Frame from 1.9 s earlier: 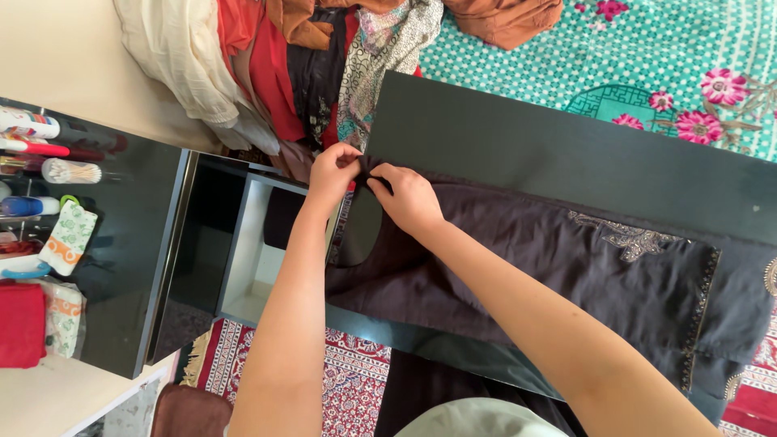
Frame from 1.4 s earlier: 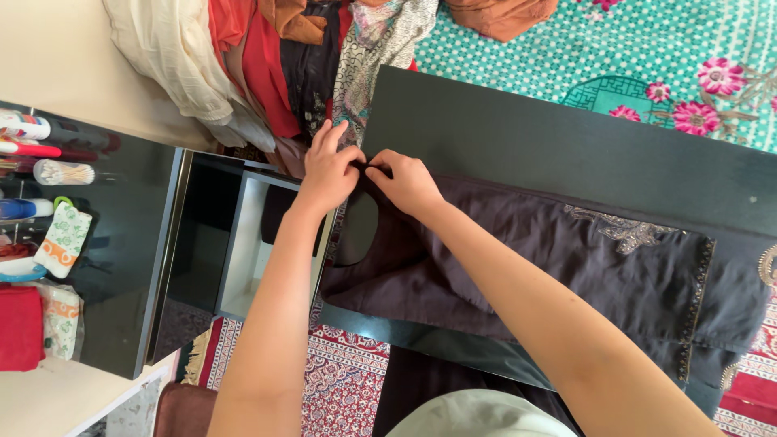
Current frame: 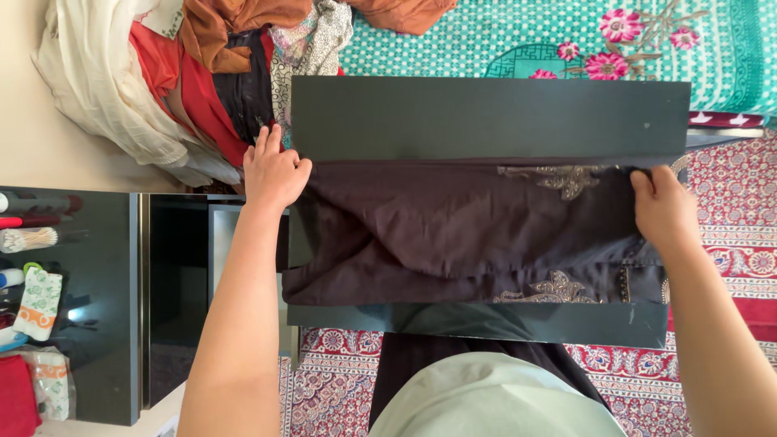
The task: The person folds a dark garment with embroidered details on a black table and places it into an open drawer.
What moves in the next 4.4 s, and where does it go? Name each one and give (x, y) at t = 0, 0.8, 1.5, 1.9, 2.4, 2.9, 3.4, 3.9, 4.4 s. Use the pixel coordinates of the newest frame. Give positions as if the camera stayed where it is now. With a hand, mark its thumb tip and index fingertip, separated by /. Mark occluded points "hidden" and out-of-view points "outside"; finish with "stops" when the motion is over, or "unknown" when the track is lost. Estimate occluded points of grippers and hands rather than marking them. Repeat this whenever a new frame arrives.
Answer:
left hand: (304, 162)/(297, 171) (308, 164)/(283, 149) (303, 167)/(263, 145) unknown
right hand: (638, 173)/(648, 176) (625, 167)/(645, 172) (448, 275)/(438, 273) (441, 264)/(424, 269) (501, 288)/(493, 275) (623, 252)/(636, 254) (631, 250)/(636, 261) (623, 254)/(654, 262) (576, 206)/(596, 173)

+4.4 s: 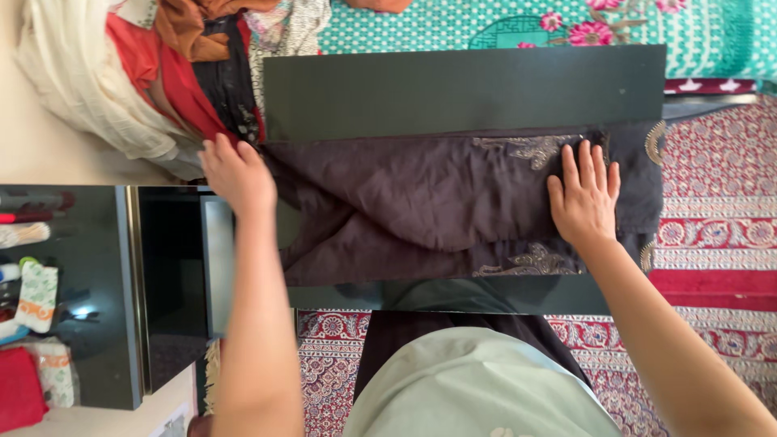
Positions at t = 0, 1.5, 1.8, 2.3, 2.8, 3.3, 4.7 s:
dark embroidered garment: (474, 206) (461, 212) (460, 217) (440, 222) (472, 222) (460, 221) (453, 229)
left hand: (247, 139)/(222, 129) (424, 182)/(400, 149) (441, 205)/(422, 173) (385, 217)/(364, 186) (356, 214)/(334, 183) (399, 202)/(380, 169) (427, 218)/(412, 185)
right hand: (549, 179)/(567, 146) (513, 199)/(541, 166) (507, 200)/(535, 167) (452, 210)/(476, 176) (416, 213)/(436, 179) (589, 198)/(631, 189) (621, 220)/(657, 220)

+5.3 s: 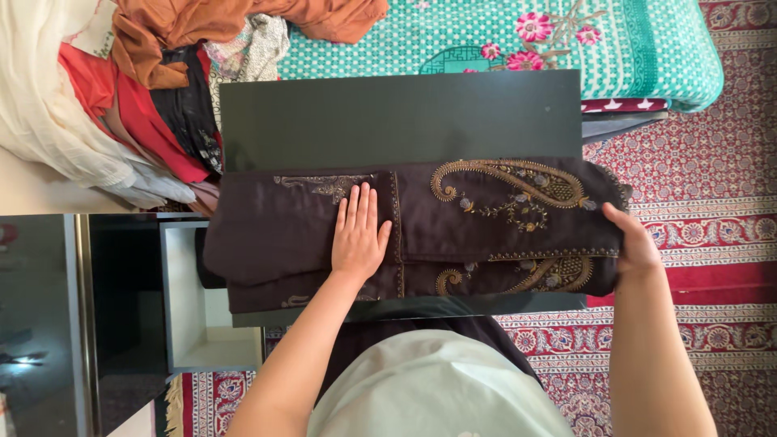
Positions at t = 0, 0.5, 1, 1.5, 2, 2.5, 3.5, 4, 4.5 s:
dark embroidered garment: (413, 233) (463, 231) (522, 228) (436, 226) (406, 210) (400, 211) (391, 217) (395, 215) (399, 215)
left hand: (389, 222)/(370, 188) (457, 222)/(440, 187) (481, 200)/(484, 189) (320, 200)/(344, 197) (284, 201)/(311, 200) (312, 213)/(296, 208) (290, 194)/(281, 197) (298, 177)/(288, 174) (402, 178)/(399, 151)
right hand: (607, 206)/(587, 198) (732, 213)/(702, 187) outside/(755, 183) (533, 196)/(516, 158) (354, 244)/(359, 210) (484, 242)/(510, 211) (522, 145)/(489, 147) (505, 150)/(506, 149) (421, 182)/(423, 152)

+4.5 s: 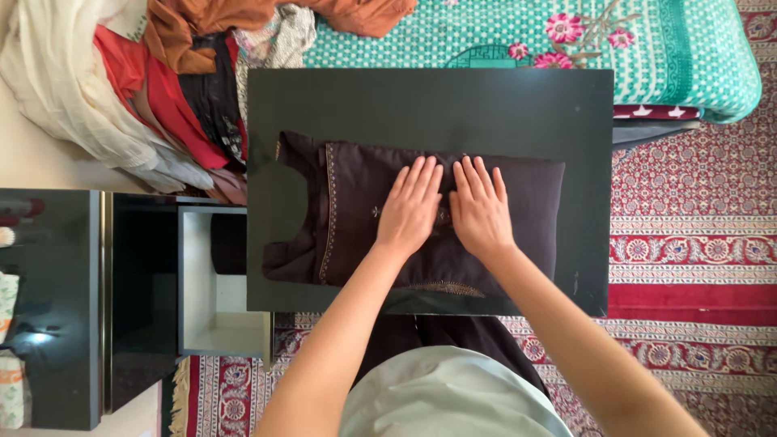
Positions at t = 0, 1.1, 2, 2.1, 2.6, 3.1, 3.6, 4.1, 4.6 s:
dark embroidered garment: (425, 225) (417, 221) (418, 218) (420, 214) (413, 214) (413, 214) (394, 210) stops
left hand: (434, 190)/(434, 163) (354, 165)/(319, 138) (328, 141)/(279, 134) (328, 139)/(279, 131) (413, 233)/(398, 200) (337, 288)/(322, 294) (320, 276)/(319, 276) (300, 277)/(301, 282) (329, 272)/(327, 263)
right hand: (454, 195)/(457, 164) (484, 193)/(517, 165) (490, 188)/(522, 161) (489, 183)/(522, 154) (474, 235)/(486, 202) (459, 274)/(465, 244) (297, 258)/(333, 251) (313, 246)/(330, 246) (316, 245)/(338, 232)

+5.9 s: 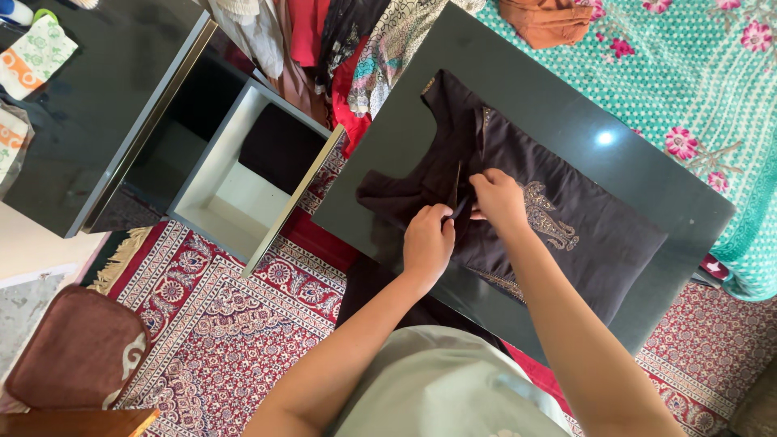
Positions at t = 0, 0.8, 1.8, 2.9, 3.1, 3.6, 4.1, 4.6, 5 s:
dark embroidered garment: (516, 204) (523, 211) (540, 223) (537, 225) (540, 224) (533, 231) (532, 237) (516, 233) (516, 230)
left hand: (449, 220)/(449, 213) (459, 186)/(454, 180) (451, 216)/(435, 198) (548, 253)/(558, 221) (513, 219)/(508, 184) (486, 217)/(478, 183) (503, 194)/(497, 160) (503, 170)/(497, 135) (480, 149)/(459, 113)
right hand: (475, 177)/(472, 185) (465, 211)/(477, 196) (572, 302)/(581, 289) (566, 275)/(594, 258) (583, 290)/(618, 279) (591, 317)/(625, 307) (587, 271)/(617, 250) (573, 233)/(606, 215) (597, 238)/(639, 239)

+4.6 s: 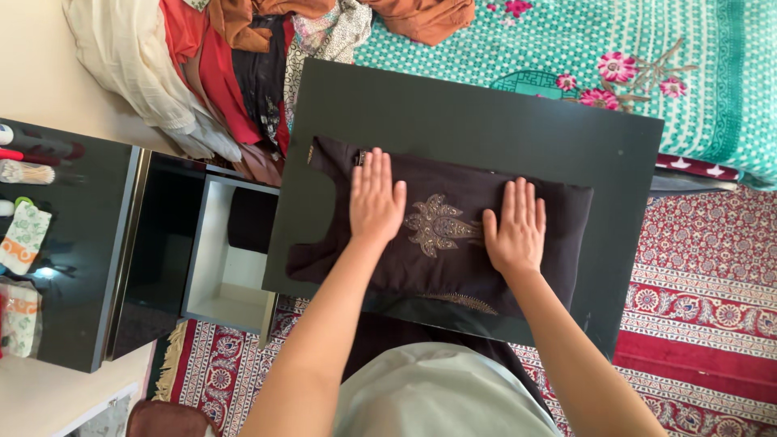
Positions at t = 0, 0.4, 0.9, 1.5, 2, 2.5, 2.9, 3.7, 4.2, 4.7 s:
dark embroidered garment: (439, 231) (439, 228) (438, 218) (431, 221) (427, 228) (439, 225) (440, 225) (444, 218) (446, 214) (455, 220)
left hand: (401, 180)/(382, 150) (372, 170)/(339, 147) (379, 146)/(347, 119) (406, 255)/(394, 224) (287, 266)/(287, 251) (286, 252)/(286, 242) (337, 254)/(337, 240) (482, 208)/(483, 173) (419, 163)/(398, 129) (415, 181)/(393, 149)
right hand: (487, 212)/(514, 182) (515, 207)/(559, 190) (517, 212)/(566, 202) (466, 279)/(487, 247) (364, 285)/(358, 257) (365, 280)/(346, 264) (366, 286)/(358, 264) (490, 209)/(498, 182) (540, 207)/(571, 190) (624, 194)/(628, 164)

